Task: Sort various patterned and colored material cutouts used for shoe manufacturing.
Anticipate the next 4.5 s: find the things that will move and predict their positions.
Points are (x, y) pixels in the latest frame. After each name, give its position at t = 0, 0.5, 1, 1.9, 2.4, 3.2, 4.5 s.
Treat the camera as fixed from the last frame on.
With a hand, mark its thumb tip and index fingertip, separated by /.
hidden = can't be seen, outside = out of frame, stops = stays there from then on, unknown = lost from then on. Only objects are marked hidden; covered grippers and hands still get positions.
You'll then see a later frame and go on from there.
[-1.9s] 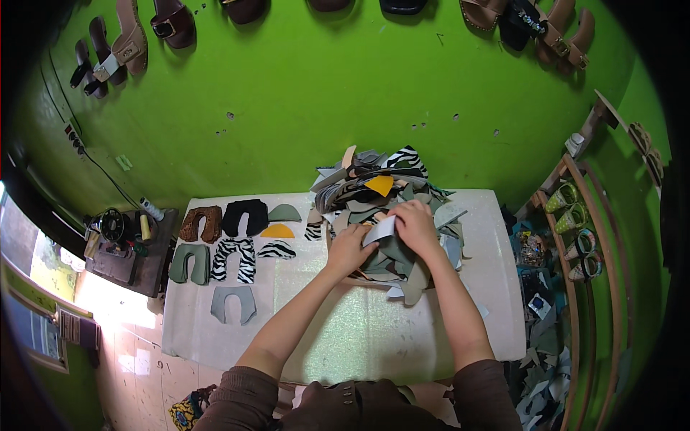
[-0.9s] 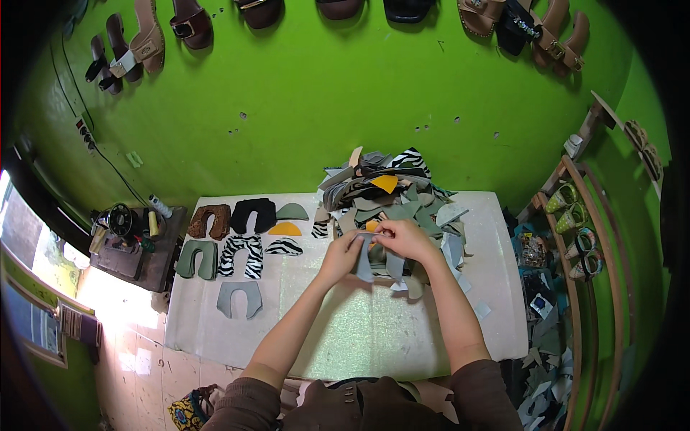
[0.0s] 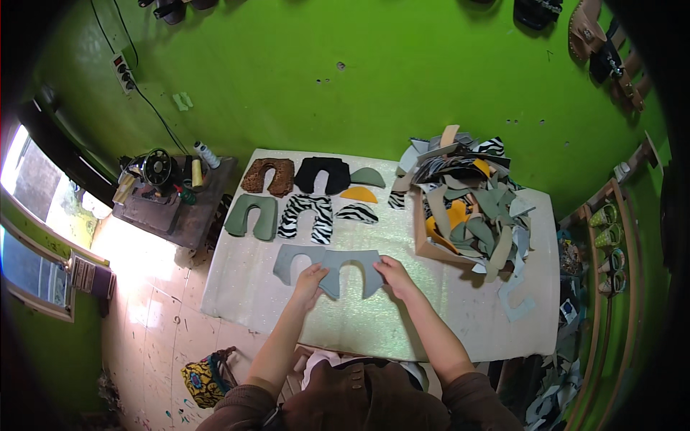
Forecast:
grey U-shaped cutout: (350, 265) (306, 261) (308, 258) (302, 259) stops
left hand: (327, 268)/(332, 264) (283, 265)/(290, 260) (287, 261)/(290, 255) (296, 277)/(312, 254) (371, 269)/(379, 245) (456, 239)/(456, 216) (456, 223)/(456, 213)
right hand: (374, 262)/(370, 261) (329, 266)/(326, 259) (331, 262)/(333, 253) (320, 278)/(320, 264) (393, 266)/(396, 249) (476, 234)/(476, 230) (477, 253)/(471, 237)

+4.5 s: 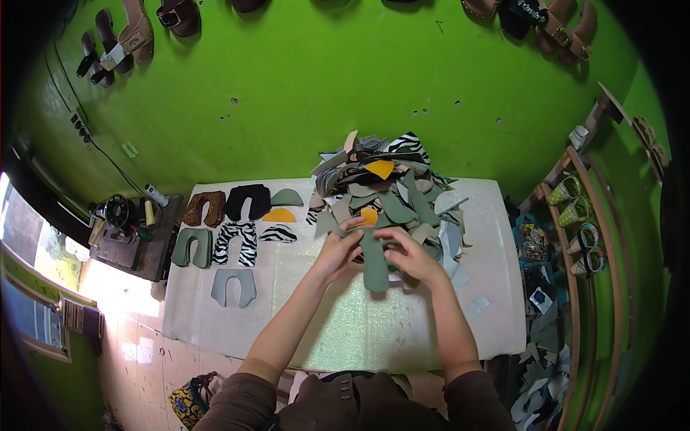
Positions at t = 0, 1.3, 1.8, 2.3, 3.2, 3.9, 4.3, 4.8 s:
green U-shaped cutout: (372, 252) (337, 255) (328, 257) (335, 251) (384, 257) (361, 253) (362, 251) (353, 244)
green U-shaped cutout: hidden hidden hidden hidden (389, 218) (362, 251) (363, 252) (368, 248)
left hand: (359, 231)/(362, 220) (326, 243)/(339, 242) (311, 244)/(330, 240) (323, 234)/(338, 229) (380, 242)/(368, 208) (366, 235)/(370, 230) (359, 233)/(370, 235) (340, 227)/(359, 231)
right hand: (385, 259)/(376, 243) (384, 214)/(389, 200) (401, 236)/(402, 236) (369, 218)/(368, 206) (391, 187)/(385, 209) (384, 241)/(381, 225) (378, 241)/(377, 221) (382, 244)/(383, 234)

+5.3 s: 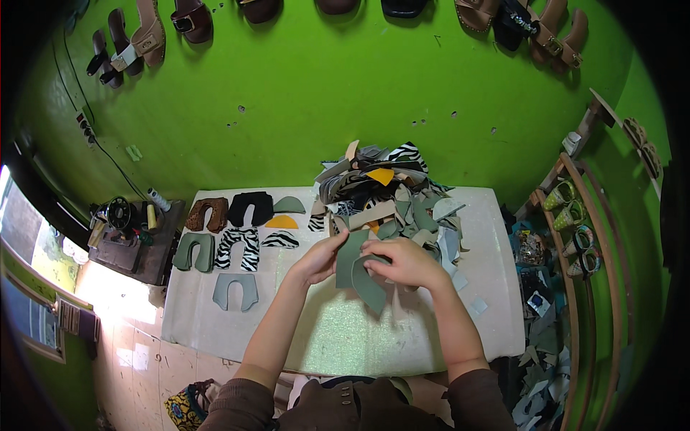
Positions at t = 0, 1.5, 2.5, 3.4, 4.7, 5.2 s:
green U-shaped cutout: (351, 254) (332, 267) (282, 286) (253, 298) (202, 251) (193, 247)
green U-shaped cutout: (365, 272) (334, 267) (283, 286) (253, 298) (203, 250) (193, 246)
left hand: (340, 226)/(361, 237) (327, 254)/(335, 265) (270, 280)/(284, 281) (238, 299)/(250, 290) (192, 256)/(194, 245) (191, 254)/(191, 240)
right hand: (366, 268)/(365, 261) (353, 272)/(355, 266) (300, 283)/(296, 283) (277, 301)/(272, 298) (222, 259)/(226, 251) (211, 261)/(213, 245)

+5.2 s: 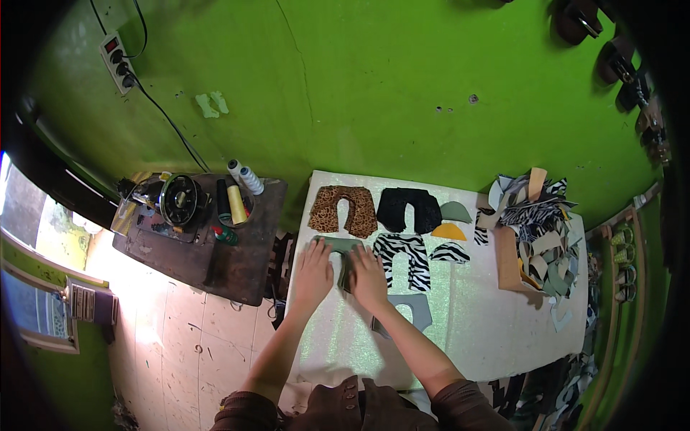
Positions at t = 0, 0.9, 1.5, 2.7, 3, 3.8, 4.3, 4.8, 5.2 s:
green U-shaped cutout: hidden hidden hidden (543, 273) (544, 272) (519, 280) (514, 277) (524, 262) (509, 264)
left hand: (323, 264)/(322, 243) (477, 283)/(481, 267) (526, 281)/(525, 274) (537, 268)/(540, 260) (547, 264)/(550, 256) (521, 261)/(519, 262) (499, 259)/(501, 261) (525, 248)/(525, 252) (510, 245)/(511, 243)
right hand: (353, 271)/(356, 251) (476, 286)/(479, 268) (538, 277)/(541, 266) (547, 276)/(554, 260) (548, 266)/(551, 258) (535, 291)/(528, 280) (536, 292)/(529, 279) (536, 266)/(533, 260) (521, 249)/(525, 241)

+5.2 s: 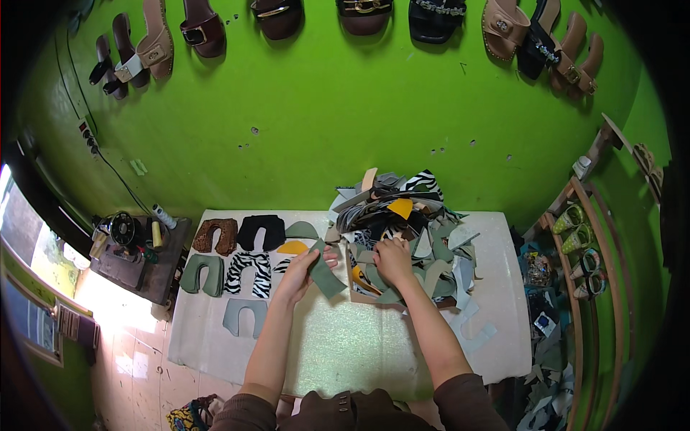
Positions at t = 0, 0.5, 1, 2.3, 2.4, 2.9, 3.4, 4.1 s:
green U-shaped cutout: (325, 269) (341, 274) (354, 278) (355, 281) (348, 279) (349, 280) (338, 287) (340, 288)
green U-shaped cutout with beige backing: (382, 247) (384, 233) (373, 263) (349, 287) (350, 282) (350, 295) (343, 296) (343, 289)
left hand: (315, 249)/(329, 249) (327, 250)/(345, 252) (342, 260)/(354, 265) (351, 280)/(347, 282) (348, 282)/(345, 275) (348, 284)/(349, 274) (338, 274)/(353, 266) (329, 274)/(345, 273)
right hand: (374, 257)/(378, 248) (402, 224)/(405, 222) (359, 275)/(360, 270) (367, 290)/(376, 272) (368, 290)/(376, 275) (353, 294)/(358, 279) (358, 287)/(353, 277) (364, 297)/(369, 286)

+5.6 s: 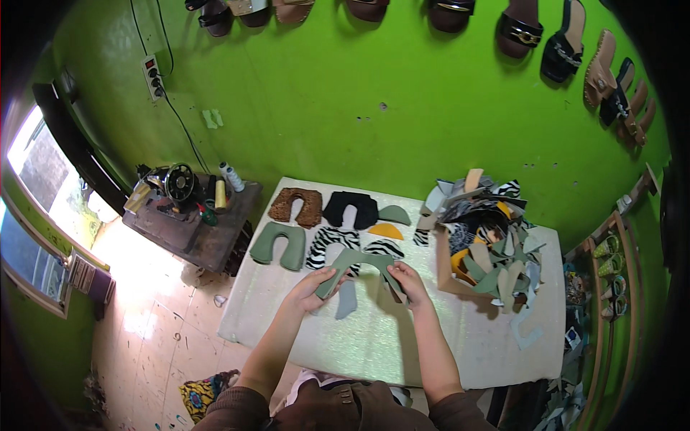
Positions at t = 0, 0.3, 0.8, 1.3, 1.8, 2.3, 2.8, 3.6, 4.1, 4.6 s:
green U-shaped cutout: (359, 264) (302, 255) (283, 241) stops
green U-shaped cutout with beige backing: (361, 264) (305, 256) (285, 243) (282, 239) stops
left hand: (334, 270)/(342, 268) (280, 257)/(288, 256) (265, 244)/(269, 239) (262, 243)/(263, 235) (286, 248)/(289, 235) (288, 251)/(289, 236) (317, 277)/(321, 260) (432, 293)/(432, 275) (453, 268)/(450, 252) (463, 263)/(460, 259)
right hand: (389, 268)/(387, 266) (334, 262)/(331, 262) (306, 252)/(308, 253) (303, 247)/(310, 249) (296, 248)/(296, 243) (296, 262)/(296, 252) (327, 278)/(329, 265) (444, 294)/(442, 285) (482, 266)/(484, 260) (481, 260)/(484, 257)

